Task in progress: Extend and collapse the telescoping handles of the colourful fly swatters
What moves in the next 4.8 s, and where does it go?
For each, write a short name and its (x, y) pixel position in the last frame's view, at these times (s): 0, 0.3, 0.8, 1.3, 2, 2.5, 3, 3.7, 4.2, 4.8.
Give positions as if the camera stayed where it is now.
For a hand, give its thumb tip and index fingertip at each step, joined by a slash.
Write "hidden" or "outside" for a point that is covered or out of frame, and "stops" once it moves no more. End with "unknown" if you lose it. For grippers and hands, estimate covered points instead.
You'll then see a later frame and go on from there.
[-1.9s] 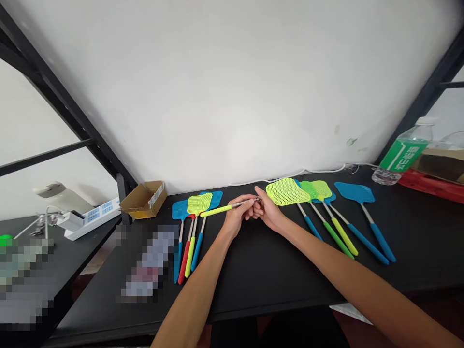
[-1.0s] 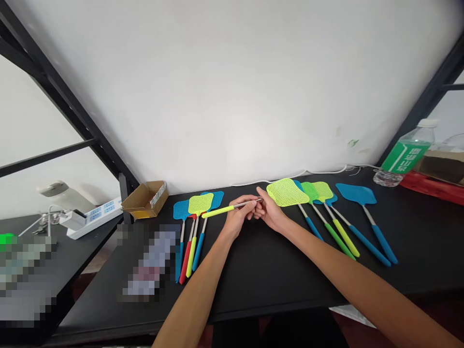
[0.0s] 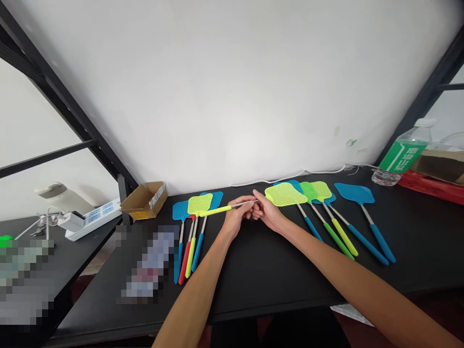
left hand: (254, 202)/(257, 199) (254, 202)/(257, 200) (253, 202)/(256, 201) (252, 199)/(253, 203) (252, 199)/(252, 204) (252, 199)/(251, 203) (252, 199)/(251, 204) (254, 200)/(256, 211) (249, 198)/(248, 211) (246, 196)/(246, 208)

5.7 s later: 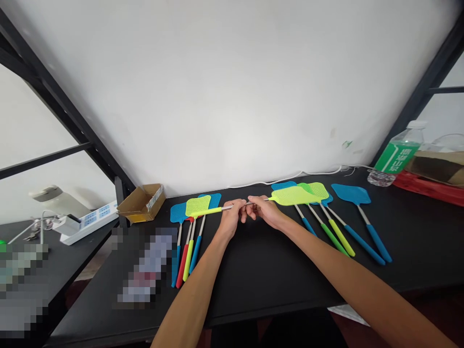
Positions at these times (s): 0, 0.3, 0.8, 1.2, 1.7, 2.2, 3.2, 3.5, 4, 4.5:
yellow-green telescoping fly swatter: (255, 202) (255, 200) (253, 201) (256, 204) (259, 203) (260, 198) (267, 201) (268, 199) (267, 194) (264, 201)
left hand: (245, 200)/(244, 214) (239, 198)/(235, 211) (246, 202)/(245, 208) (250, 205)/(250, 213) (241, 198)/(237, 211) (243, 198)/(242, 209) (241, 197)/(238, 210) (237, 196)/(233, 210) (246, 201)/(246, 206) (250, 203)/(249, 216)

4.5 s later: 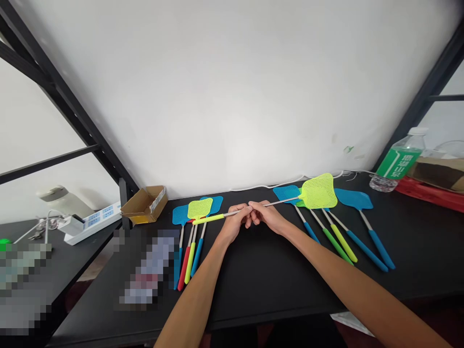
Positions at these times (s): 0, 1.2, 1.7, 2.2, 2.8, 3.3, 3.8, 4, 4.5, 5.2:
yellow-green telescoping fly swatter: (267, 205) (275, 203) (270, 205) (279, 207) (283, 209) (281, 204) (284, 211) (282, 211) stops
left hand: (253, 207)/(251, 219) (242, 202)/(236, 216) (249, 207)/(248, 216) (244, 202)/(239, 215) (239, 201)/(232, 213) (244, 203)/(241, 215) (240, 199)/(234, 214) (238, 198)/(232, 213) (235, 199)/(231, 212) (243, 203)/(241, 213)
right hand: (250, 201)/(255, 220) (252, 203)/(249, 212) (252, 197)/(254, 223) (248, 201)/(246, 219) (251, 205)/(245, 215) (254, 194)/(246, 214) (248, 201)/(242, 220) (247, 203)/(242, 217) (250, 202)/(243, 213) (253, 196)/(247, 218)

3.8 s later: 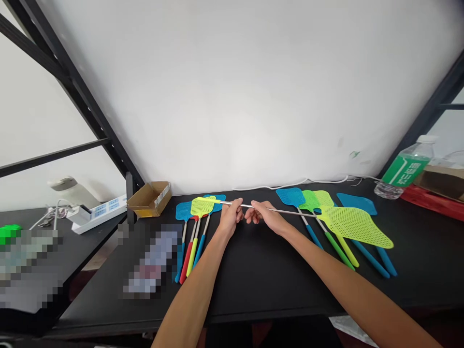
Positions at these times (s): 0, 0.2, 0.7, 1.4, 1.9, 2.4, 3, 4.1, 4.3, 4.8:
yellow-green telescoping fly swatter: (286, 212) (285, 211) (287, 208) (284, 208) (284, 209) (286, 212) (294, 234) (291, 223) stops
left hand: (243, 198)/(237, 212) (241, 197)/(234, 211) (238, 198)/(234, 210) (246, 202)/(243, 211) (245, 201)/(243, 214) (242, 198)/(236, 213) (241, 197)/(234, 214) (252, 203)/(249, 222) stops
right hand: (251, 200)/(245, 218) (251, 202)/(244, 215) (253, 201)/(245, 212) (256, 196)/(249, 217) (252, 201)/(250, 217) (251, 201)/(245, 217) (249, 210)/(244, 219) (250, 208)/(255, 228) stops

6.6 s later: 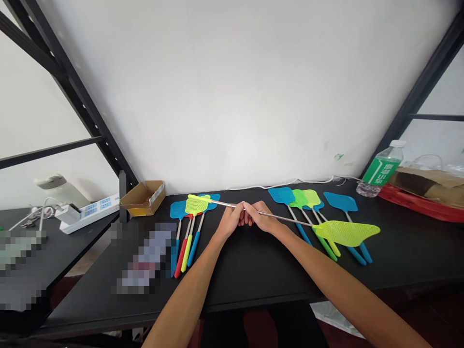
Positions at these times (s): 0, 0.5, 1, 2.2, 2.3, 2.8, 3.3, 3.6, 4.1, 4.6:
yellow-green telescoping fly swatter: (279, 217) (279, 217) (273, 211) (256, 196) (259, 195) (250, 195) (275, 188) (299, 180) (275, 181) (274, 188)
left hand: (245, 202)/(243, 219) (245, 202)/(243, 220) (244, 200)/(242, 217) (231, 196)/(237, 198) (235, 197)/(242, 198) (239, 196)/(249, 197) (233, 195)/(242, 193) (244, 202)/(246, 202) (254, 206)/(251, 210) (253, 206)/(253, 208)
right hand: (244, 204)/(245, 224) (244, 203)/(247, 224) (246, 199)/(246, 221) (273, 183)/(272, 198) (265, 186)/(263, 201) (254, 192)/(248, 203) (269, 181)/(264, 190) (286, 177)/(278, 189) (251, 193)/(255, 206) (250, 194)/(259, 213)

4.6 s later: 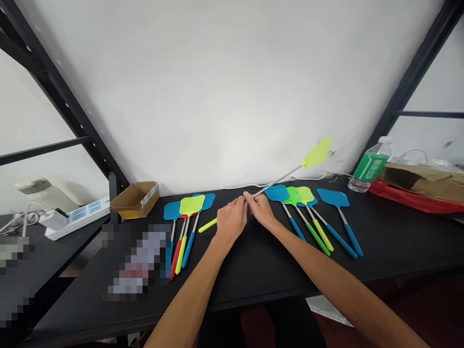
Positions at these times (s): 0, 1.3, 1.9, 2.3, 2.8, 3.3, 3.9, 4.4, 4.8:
yellow-green telescoping fly swatter: (268, 187) (270, 186) (267, 187) (268, 186) (268, 186) (268, 186) (279, 185) stops
left hand: (247, 204)/(247, 207) (247, 203)/(248, 206) (243, 204)/(250, 202) (247, 203)/(249, 201) (242, 206)/(248, 205) (244, 207)/(249, 202) (241, 204)/(245, 202) stops

